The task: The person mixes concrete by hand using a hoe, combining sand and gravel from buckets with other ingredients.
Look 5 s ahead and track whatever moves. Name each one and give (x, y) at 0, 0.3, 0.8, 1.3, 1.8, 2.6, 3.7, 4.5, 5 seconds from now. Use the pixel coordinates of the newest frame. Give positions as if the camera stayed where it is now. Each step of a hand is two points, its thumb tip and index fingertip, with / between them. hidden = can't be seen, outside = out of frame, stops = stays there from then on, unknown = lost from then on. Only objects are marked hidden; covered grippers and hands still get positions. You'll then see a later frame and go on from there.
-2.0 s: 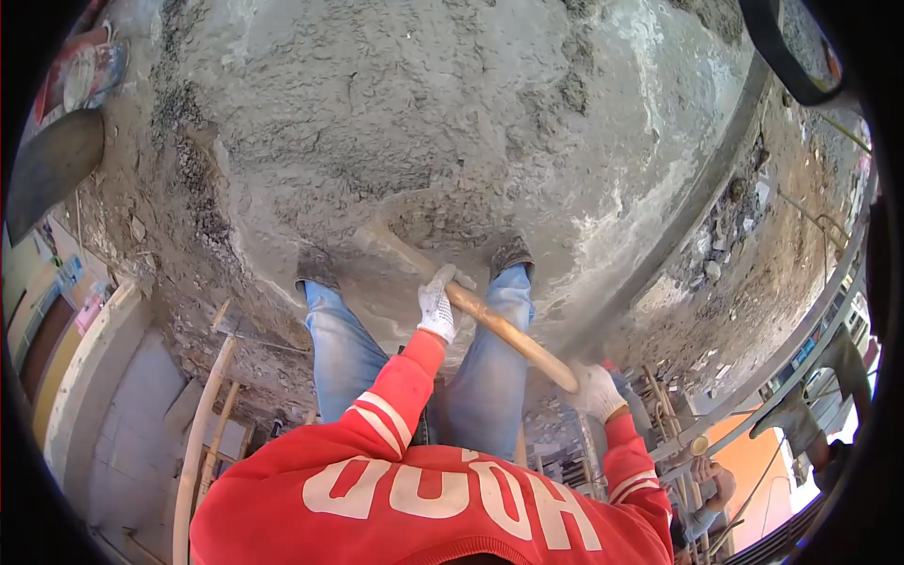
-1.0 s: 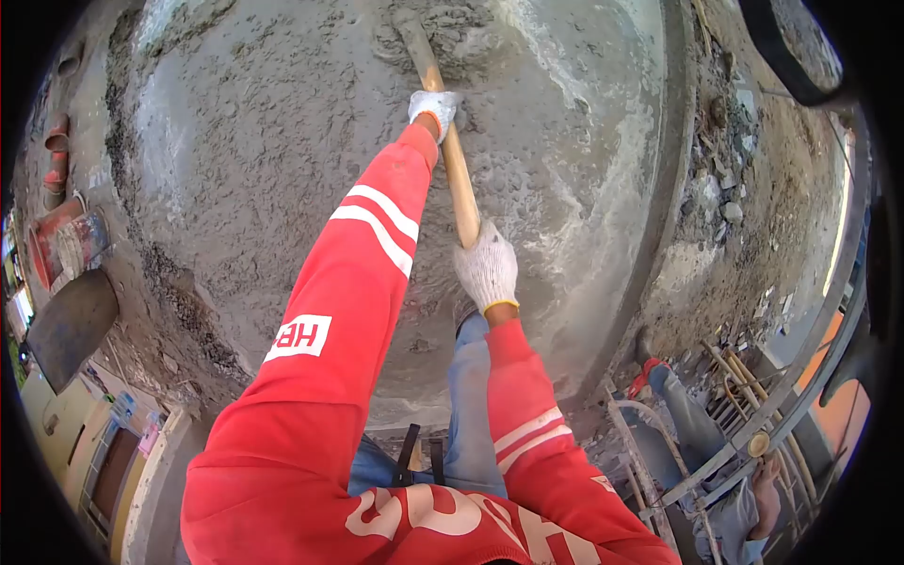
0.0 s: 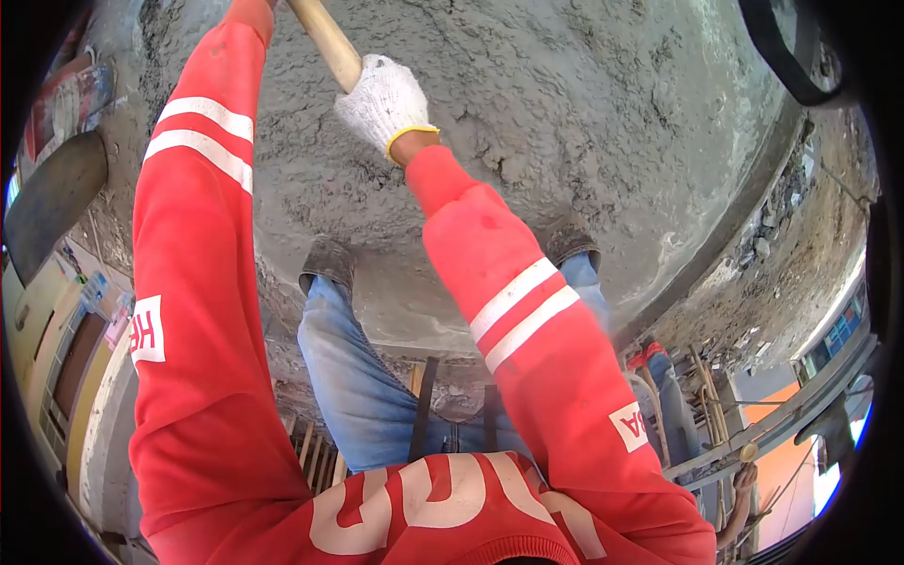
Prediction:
wooden-handled hoe: (308, 14) (364, 170) (510, 274) (361, 187) (332, 239) (482, 277) (196, 154) (48, 219) (170, 5)
left hand: outside (368, 140)/(357, 145) (513, 251)/(514, 257) (353, 139)/(354, 146) (329, 203)/(332, 209) (483, 244)/(484, 251) (194, 291)/(192, 258) (140, 335)/(141, 328) unknown
right hand: (329, 121)/(348, 102) (402, 284)/(419, 278) (639, 366)/(644, 346) (423, 314)/(436, 306) (390, 331)/(403, 313) (562, 399)/(575, 387) (359, 403)/(375, 395) (65, 272)/(73, 281) (167, 15)/(181, 13)

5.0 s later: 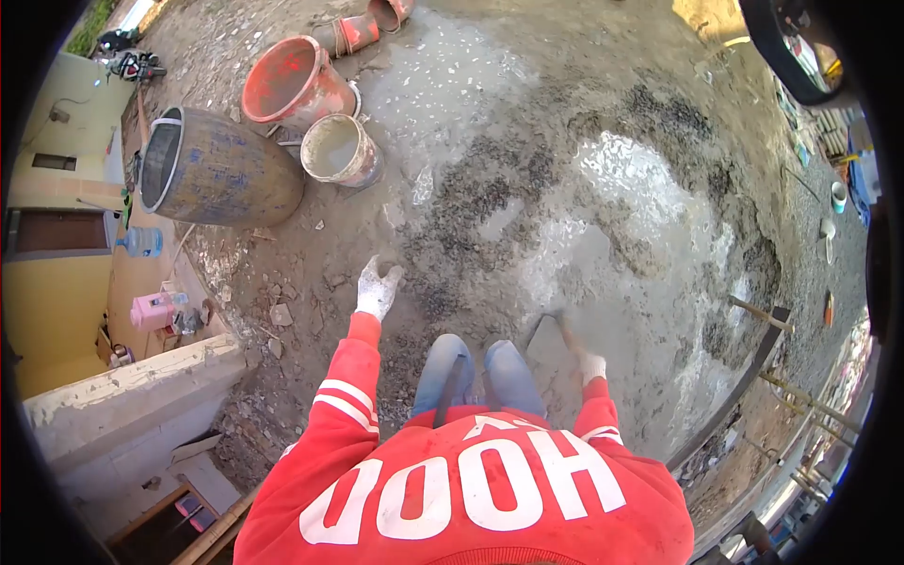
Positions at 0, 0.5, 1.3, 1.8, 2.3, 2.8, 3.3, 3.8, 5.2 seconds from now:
wooden-handled hoe: (569, 339) (577, 241) hidden hidden hidden hidden hidden hidden hidden
small red bucket: (391, 11) (391, 11) (391, 11) (391, 11) (391, 11) (395, 0) outside (393, 3) outside
stack of nested red and grey buckets: (346, 35) (346, 35) (346, 35) (346, 35) (346, 35) (346, 35) (346, 35) (345, 41) (398, 9)
left hand: (399, 269)/(395, 262) (370, 378)/(373, 373) (366, 12)/(365, 13) (370, 84)/(373, 88) outside outside outside (317, 29)/(303, 31) outside
right hand: (575, 356)/(577, 361) (594, 256)/(599, 258) (407, 86)/(411, 91) outside outside outside outside outside outside

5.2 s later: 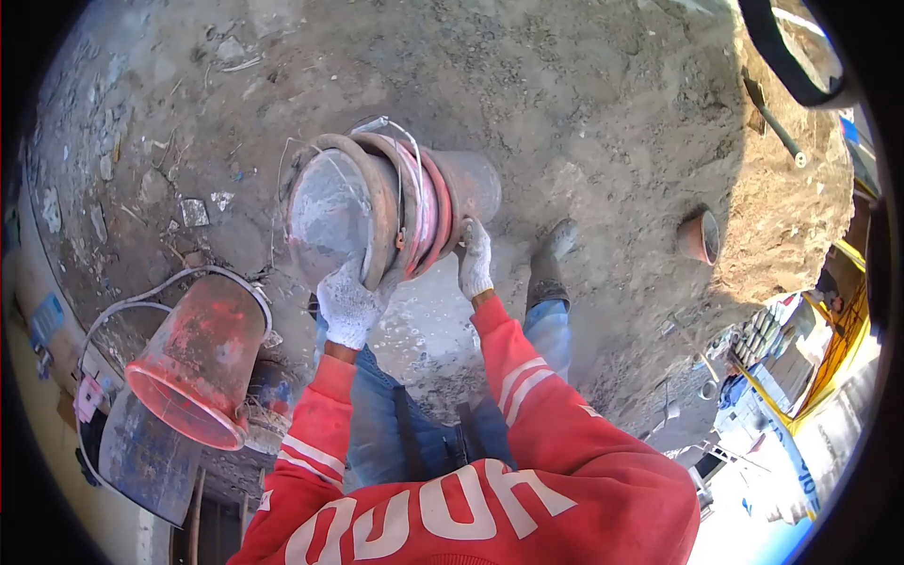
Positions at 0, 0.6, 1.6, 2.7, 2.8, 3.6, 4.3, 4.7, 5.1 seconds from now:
small red bucket: (439, 209) (541, 209) (528, 160) (412, 216) (425, 230) hidden hidden hidden outside
grey cement-coated bucket: (473, 191) (554, 207) hidden (435, 204) (450, 220) hidden hidden hidden outside
stack of nested red and grey buckets: (360, 209) (509, 198) (508, 222) (395, 243) (404, 252) (396, 479) outside (284, 550) outside
orange cement-stained bucket: (698, 237) (698, 237) (639, 223) (498, 255) (525, 263) (479, 427) outside (266, 551) (276, 560)
left hand: (406, 283)/(374, 253) (554, 257)/(541, 226) (534, 262)/(530, 248) (405, 293)/(394, 282) (416, 318)/(402, 304) (441, 564)/(417, 551) outside outside outside
right hand: (470, 221)/(459, 217) (668, 249)/(664, 256) (697, 257)/(690, 260) (437, 233)/(445, 227) (459, 237)/(461, 228) (390, 522)/(383, 482) outside outside/(256, 560) outside

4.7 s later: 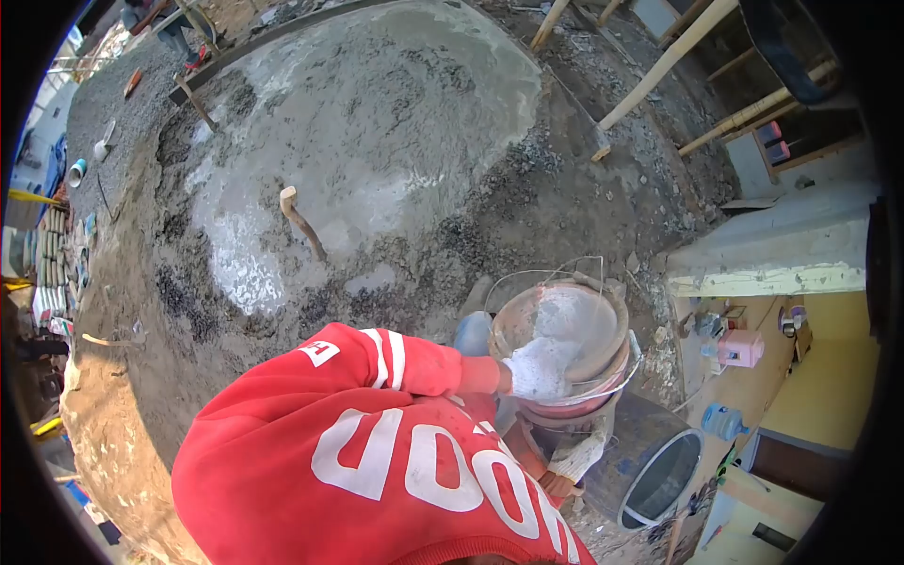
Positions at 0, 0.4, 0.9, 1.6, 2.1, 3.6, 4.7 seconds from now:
wooden-handled hoe: (305, 229) (305, 229) (305, 229) (305, 229) (305, 229) (301, 231) (294, 156)
small red bucket: hidden (598, 263) (549, 126) outside (428, 9) (403, 200) (403, 200)
grey cement-coated bucket: hidden (619, 272) (567, 115) outside outside (373, 183) (373, 183)
stack of nested red and grey buckets: (562, 346) (545, 212) (493, 109) (411, 3) (403, 28) (425, 209) (425, 209)
orange cement-stained bucket: (544, 449) (602, 330) (580, 156) (496, 1) outside (389, 150) (389, 150)
left hand: (569, 386)/(578, 358) (584, 196)/(577, 179) (494, 53)/(483, 54) outside outside (282, 212)/(284, 219) (310, 116)/(309, 126)
right hand: (602, 425)/(602, 415) (631, 238)/(624, 235) (552, 61)/(546, 67) outside outside (398, 79)/(401, 84) (368, 110)/(360, 110)

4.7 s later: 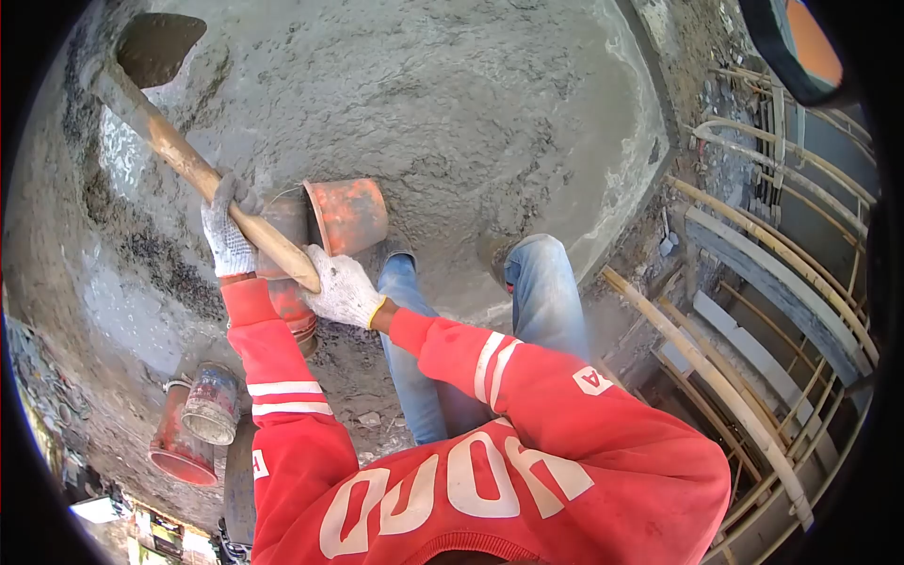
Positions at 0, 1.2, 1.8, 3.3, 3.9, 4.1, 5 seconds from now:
wooden-handled hoe: (191, 167) (534, 265) (646, 104) (637, 178) (610, 161) (587, 164) (592, 207)
left hand: (233, 178)/(230, 170) (561, 266)/(555, 266) (659, 121)/(653, 114) (631, 195)/(635, 176) (607, 174)/(606, 158) (589, 175)/(587, 161) (589, 211)/(587, 201)
right hand: (306, 287)/(310, 253) (560, 365)/(567, 359) (626, 168)/(630, 169) (619, 199)/(613, 202) (588, 168)/(585, 180) (564, 161)/(560, 174) (580, 220)/(571, 226)

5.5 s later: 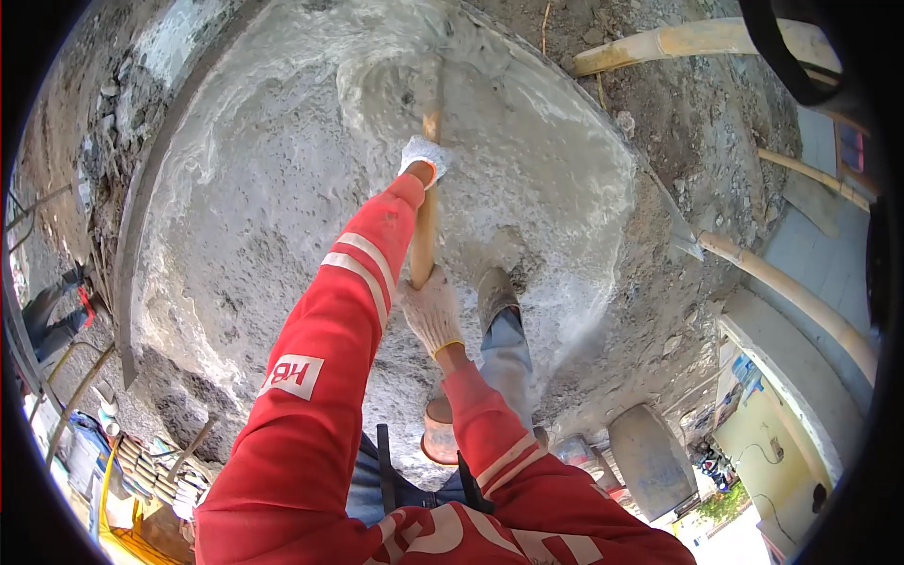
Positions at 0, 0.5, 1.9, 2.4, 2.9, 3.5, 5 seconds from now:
wooden-handled hoe: (429, 148) (410, 220) (338, 347) (408, 384) (159, 288) (289, 322) (169, 255)
left hand: (445, 156)/(433, 155) (423, 228)/(413, 221) (344, 320)/(342, 326) (421, 357)/(423, 360) (165, 281)/(163, 288) (312, 325)/(308, 322) (181, 264)/(171, 271)
right hand: (404, 284)/(424, 280) (395, 370)/(413, 360) (506, 416)/(510, 396) (461, 505)/(473, 496) (253, 332)/(256, 316) (372, 417)/(383, 403) (273, 327)/(275, 311)

